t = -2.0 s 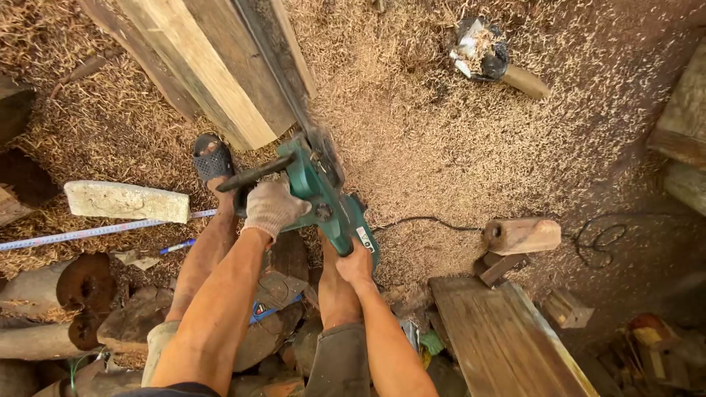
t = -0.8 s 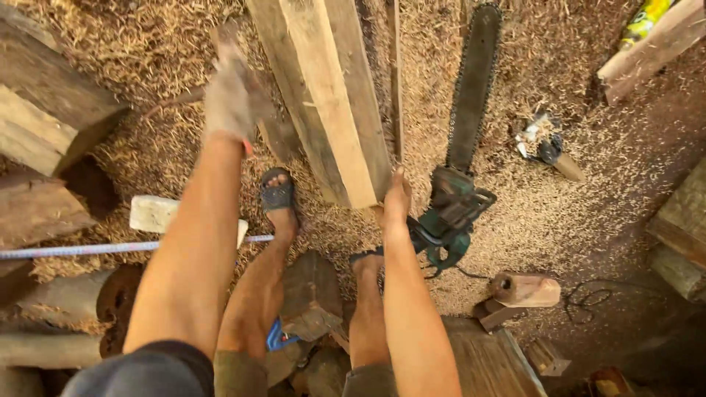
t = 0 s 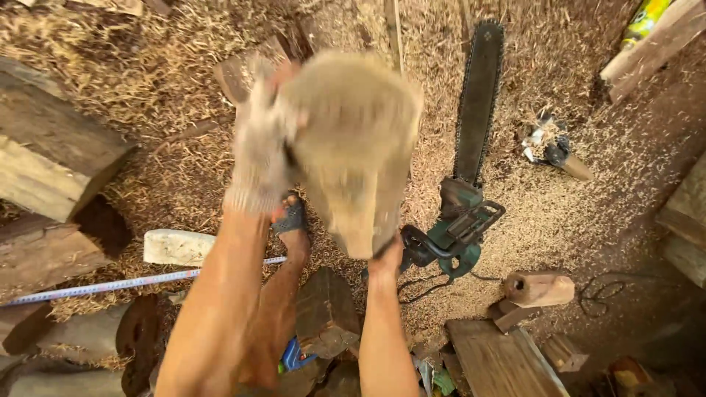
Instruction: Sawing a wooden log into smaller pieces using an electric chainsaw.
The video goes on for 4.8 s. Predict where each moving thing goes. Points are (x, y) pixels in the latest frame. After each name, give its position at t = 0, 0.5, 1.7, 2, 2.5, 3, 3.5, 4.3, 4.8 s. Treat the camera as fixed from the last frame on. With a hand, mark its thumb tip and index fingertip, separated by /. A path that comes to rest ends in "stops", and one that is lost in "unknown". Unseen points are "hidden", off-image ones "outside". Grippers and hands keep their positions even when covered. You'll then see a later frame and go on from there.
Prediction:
octagonal faceted log: (351, 149) (232, 288) (292, 306) (293, 279) (251, 275) (241, 271) outside (279, 305) (329, 315)
left hand: (279, 99)/(264, 55) (180, 337)/(179, 239) (266, 266)/(280, 258) (269, 265)/(278, 259) (209, 220)/(225, 168) (207, 215)/(235, 172) outside/(295, 344) (227, 254)/(259, 247) (232, 324)/(253, 307)
right hand: (395, 232)/(386, 222) (350, 196)/(306, 181) (352, 228)/(339, 235) (345, 212)/(339, 213) (357, 187)/(321, 165) (241, 317)/(281, 228) (484, 317)/(467, 279) (330, 329)/(321, 292) (322, 238)/(313, 230)

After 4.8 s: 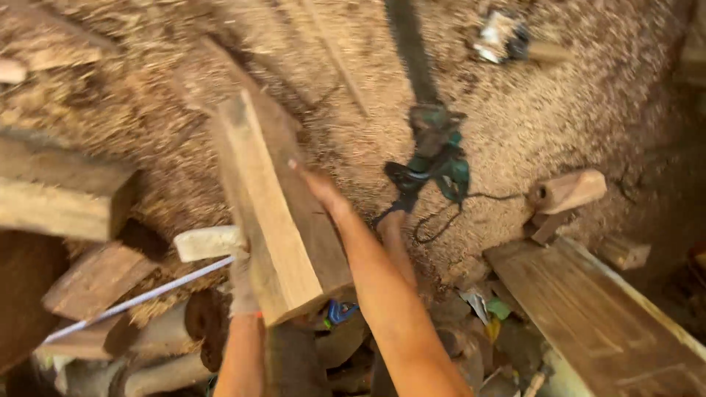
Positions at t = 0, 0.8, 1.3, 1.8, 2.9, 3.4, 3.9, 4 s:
octagonal faceted log: (278, 210) (488, 203) (543, 134) stops
large squared log: (61, 190) (61, 190) (61, 190) (61, 190) (125, 150) (157, 149) (135, 129) (130, 125)
long thin wood strip: (334, 55) (334, 55) (334, 55) (334, 55) (334, 55) (334, 55) outside outside
left hand: (239, 246)/(254, 233) (536, 270)/(519, 231) (487, 240)/(461, 199) (330, 241)/(293, 223) (152, 172)/(126, 200) (164, 167)/(151, 193) unknown
right hand: (288, 165)/(292, 167) (511, 228)/(494, 229) (455, 287)/(453, 293) (465, 247)/(465, 242) (226, 148)/(237, 121) (405, 36)/(419, 11) (376, 53)/(390, 29) (358, 67)/(373, 46)

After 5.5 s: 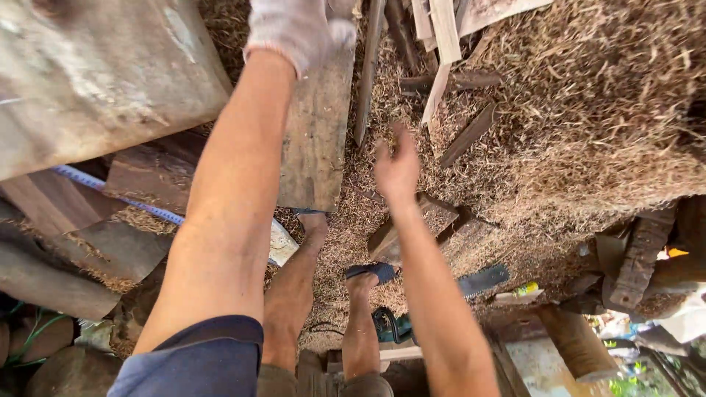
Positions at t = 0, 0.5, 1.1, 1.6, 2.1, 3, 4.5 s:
large squared log: (314, 121) (295, 134) (257, 157) (282, 252) (286, 260) (282, 235) (363, 260)
right hand: (379, 143)/(396, 122) (388, 290)/(392, 283) (396, 250)/(389, 236) (322, 310)/(311, 296) (307, 312)/(334, 284) (335, 348)/(333, 339) (415, 276)/(398, 268)

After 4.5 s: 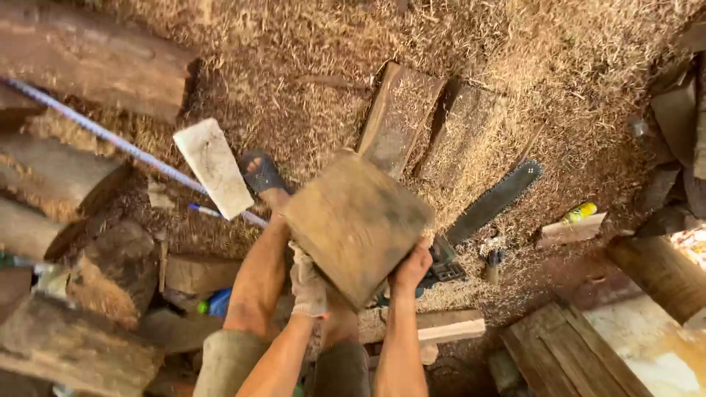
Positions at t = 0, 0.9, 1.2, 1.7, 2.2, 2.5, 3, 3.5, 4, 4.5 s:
green electric chainsaw: (441, 254) (441, 254) (441, 254) (441, 254) (441, 254) (441, 254) (441, 254) (441, 254) (432, 253) (388, 270)
large squared log: (356, 226) (404, 230) (399, 238) (375, 228) (380, 254) (440, 162) (448, 152) (420, 193) stops
left hand: (304, 243)/(306, 234) (308, 226)/(328, 214) (301, 211)/(315, 198) (310, 233)/(313, 219) (363, 227)/(351, 220) (404, 158)/(380, 136) (393, 155)/(379, 139) (407, 281)/(400, 248) (452, 310)/(443, 281) (399, 310)/(366, 305)
right hand: (425, 240)/(405, 235) (519, 269)/(498, 259) (488, 242)/(467, 248) (418, 260)/(423, 228) (424, 247)/(418, 253) (478, 187)/(479, 188) (479, 198)/(500, 193) (353, 338)/(355, 330) (326, 328)/(336, 317) (359, 366)/(388, 368)

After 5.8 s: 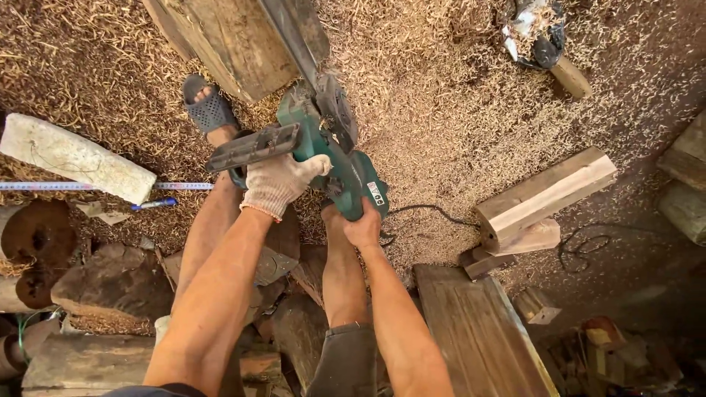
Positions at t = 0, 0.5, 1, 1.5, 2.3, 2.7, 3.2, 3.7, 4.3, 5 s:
green electric chainsaw: (320, 127) (322, 126) (319, 124) (320, 125) (322, 128) (321, 132) (321, 128) (334, 159) (344, 171) (309, 139)
left hand: (332, 164)/(296, 150) (330, 151)/(298, 131) (328, 145)/(294, 135) (325, 144)/(290, 133) (296, 143)/(287, 163) (116, 171)/outside (330, 165)/(271, 133) (344, 177)/(302, 160) (341, 246)/(293, 176) (261, 193)/(253, 167)
right hand: (343, 208)/(353, 197) (342, 210)/(351, 197) (342, 214)/(351, 203) (345, 214)/(352, 203) (343, 216)/(348, 202) (341, 217)/(349, 202) (345, 220)/(350, 200) (352, 246)/(357, 230) (360, 275)/(379, 263) (329, 272)/(344, 255)

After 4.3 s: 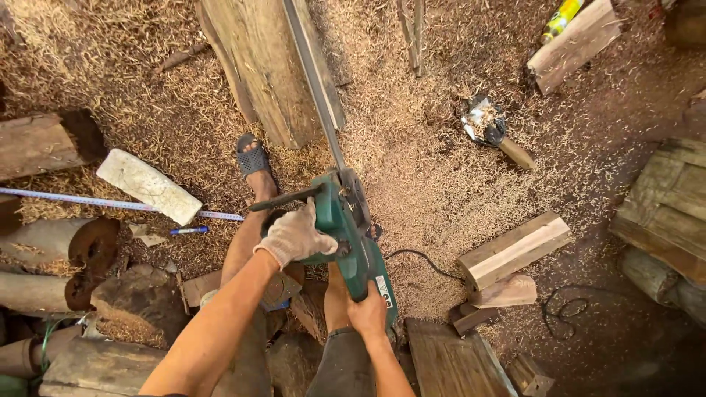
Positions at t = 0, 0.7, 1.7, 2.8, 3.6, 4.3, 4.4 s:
green electric chainsaw: (340, 210) (310, 183) (299, 181) (295, 174) (274, 142) (291, 171) (295, 176)
left hand: (335, 248)/(304, 197) (281, 204)/(276, 188) (267, 197)/(263, 165) (263, 195)/(257, 175) (240, 160)/(234, 144) (259, 188)/(254, 175) (262, 190)/(260, 177)
right hand: (347, 290)/(364, 283) (322, 277)/(336, 267) (306, 272)/(325, 266) (298, 274)/(317, 269) (281, 246)/(308, 240) (295, 270)/(317, 264) (299, 275)/(319, 268)

